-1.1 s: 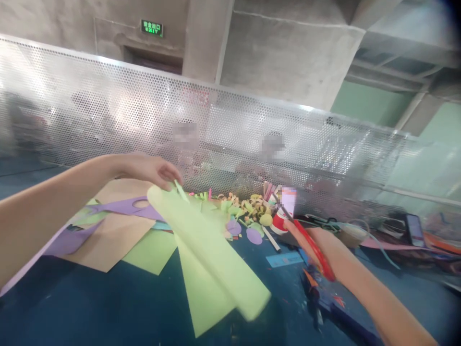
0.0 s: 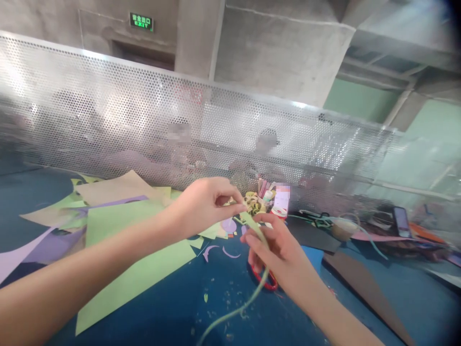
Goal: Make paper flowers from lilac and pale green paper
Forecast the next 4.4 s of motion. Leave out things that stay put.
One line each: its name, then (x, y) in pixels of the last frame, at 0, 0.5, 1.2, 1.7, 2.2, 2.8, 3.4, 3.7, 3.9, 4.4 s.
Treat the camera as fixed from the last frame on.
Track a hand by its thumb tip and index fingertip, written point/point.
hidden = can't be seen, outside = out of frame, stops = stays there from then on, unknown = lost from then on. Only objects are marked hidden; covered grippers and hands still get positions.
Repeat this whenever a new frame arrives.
narrow pale green paper strip: (252, 296) (266, 296) (264, 302) (268, 303) (271, 299) (265, 303) (218, 297) (211, 297) stops
left hand: (245, 207)/(241, 209) (225, 249)/(227, 250) (227, 261)/(224, 260) (223, 250)/(221, 256) (228, 262)/(231, 244) (218, 247)/(225, 249) (223, 249)/(229, 248) (225, 254)/(223, 252) (228, 252)/(224, 253) (229, 253)/(226, 249)
right hand: (250, 235)/(250, 225) (247, 243)/(249, 245) (236, 254)/(230, 252) (242, 250)/(237, 253) (244, 261)/(239, 266) (240, 260)/(236, 265) (226, 262)/(228, 267) (222, 263)/(224, 267) (227, 258)/(228, 260) (231, 251)/(234, 252)

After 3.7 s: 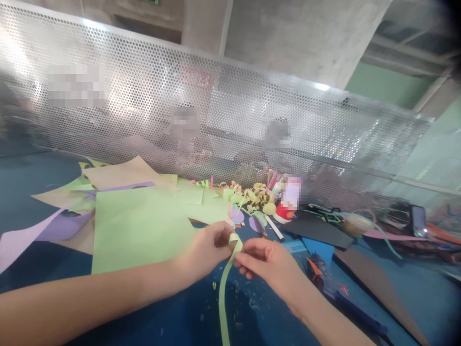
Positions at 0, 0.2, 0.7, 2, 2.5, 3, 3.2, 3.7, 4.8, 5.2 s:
narrow pale green paper strip: (223, 288) (225, 290) (224, 289) (217, 294) (209, 291) (193, 289) (198, 292) (222, 293) (186, 285) (186, 274)
left hand: (237, 245)/(234, 243) (241, 243)/(237, 243) (243, 245)/(239, 239) (241, 249)/(239, 243) (237, 241)/(235, 235) (238, 246)/(236, 242) (239, 253)/(239, 254) (239, 259)/(241, 243) (230, 256)/(239, 256) (238, 255)/(239, 246)
right hand: (235, 254)/(237, 258) (240, 249)/(240, 251) (244, 242)/(246, 243) (241, 244)/(244, 246) (246, 251)/(244, 242) (242, 248)/(240, 248) (244, 247)/(244, 248) (246, 245)/(248, 247) (242, 249)/(241, 253) (248, 243)/(245, 247)

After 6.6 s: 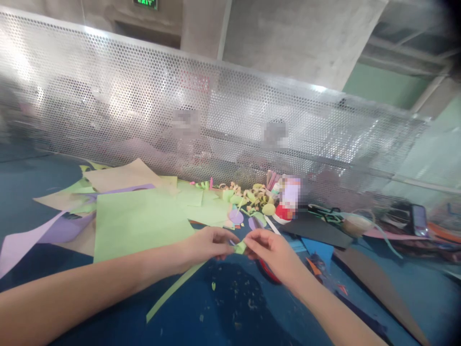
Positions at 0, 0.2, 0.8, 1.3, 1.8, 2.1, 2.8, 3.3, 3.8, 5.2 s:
narrow pale green paper strip: (189, 274) (184, 278) (187, 276) (184, 273) (176, 264) (233, 229) (225, 225) (222, 222) (224, 226) (229, 232)
left hand: (238, 250)/(240, 245) (240, 248)/(238, 252) (239, 249)/(237, 253) (237, 254)/(236, 253) (234, 258)/(236, 246) (248, 249)/(240, 262) (242, 235)/(239, 235) (240, 229)/(239, 230) (245, 241)/(242, 242) (244, 239)/(243, 228)
right hand: (246, 239)/(244, 244) (245, 242)/(244, 245) (246, 241)/(244, 246) (242, 245)/(241, 250) (243, 244)/(243, 249) (256, 228)/(255, 230) (253, 233)/(251, 236) (254, 231)/(253, 234) (247, 239)/(247, 245) (254, 236)/(253, 233)

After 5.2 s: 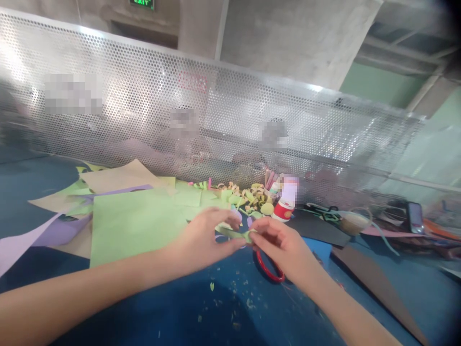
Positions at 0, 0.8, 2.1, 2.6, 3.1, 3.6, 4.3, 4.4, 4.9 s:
narrow pale green paper strip: (226, 232) (204, 279) (194, 277) (187, 281) (185, 283) (185, 281) (185, 279) (184, 279) (184, 284)
left hand: (241, 239)/(240, 228) (244, 241)/(244, 242) (245, 245)/(240, 251) (245, 249)/(240, 249) (242, 252)/(239, 256) (241, 249)/(239, 255) (243, 246)/(238, 255) (243, 246)/(238, 253) (244, 249)/(239, 257)
right hand: (252, 235)/(251, 232) (250, 240)/(248, 233) (246, 243)/(245, 238) (247, 239)/(245, 241) (240, 244)/(242, 246) (241, 243)/(243, 247) (243, 239)/(241, 248) (243, 239)/(242, 248) (248, 234)/(244, 249)

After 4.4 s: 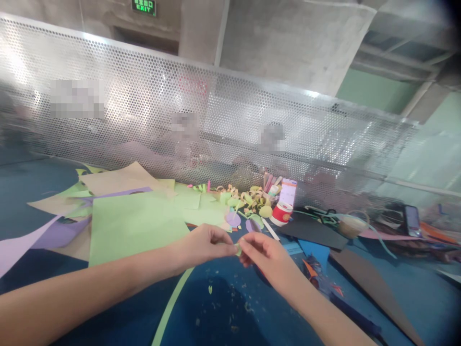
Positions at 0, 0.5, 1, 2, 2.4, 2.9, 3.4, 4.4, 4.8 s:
narrow pale green paper strip: (182, 282) (182, 286) (175, 285) (182, 285) (182, 283) (181, 285) (183, 283) (239, 286) (251, 290)
left hand: (240, 249)/(235, 256) (241, 252)/(237, 259) (240, 243)/(237, 246) (238, 237)/(240, 243) (239, 239)/(239, 243) (240, 247)/(238, 246) (240, 243)/(237, 246) (240, 240)/(242, 241) (239, 245)/(239, 242)
right hand: (240, 241)/(239, 251) (245, 237)/(241, 251) (240, 245)/(239, 239) (245, 244)/(241, 242) (246, 240)/(242, 237) (241, 243)/(241, 248) (238, 250)/(239, 242) (249, 245)/(247, 246) (244, 244)/(247, 238)

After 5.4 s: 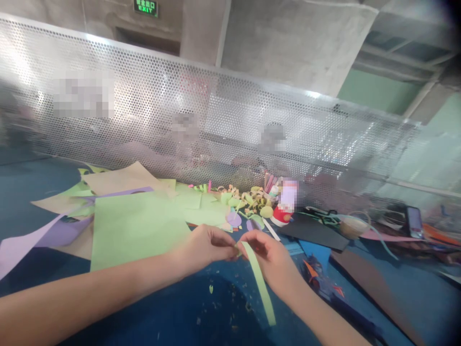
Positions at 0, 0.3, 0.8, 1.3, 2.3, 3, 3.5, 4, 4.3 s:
narrow pale green paper strip: (258, 274) (260, 273) (258, 273) (231, 272) (239, 256) (242, 288) (270, 266) (270, 272) (275, 272)
left hand: (239, 252)/(241, 255) (238, 255)/(242, 255) (239, 252)/(240, 255) (238, 256)/(240, 254) (239, 245)/(237, 253) (240, 243)/(242, 249) (240, 245)/(242, 247) stops
right hand: (239, 245)/(240, 249) (238, 244)/(241, 254) (239, 246)/(248, 249) (244, 248)/(239, 248) (244, 242)/(247, 237) (244, 246)/(242, 245) (241, 244)/(243, 244) (239, 241)/(242, 242) (242, 241)/(248, 239)

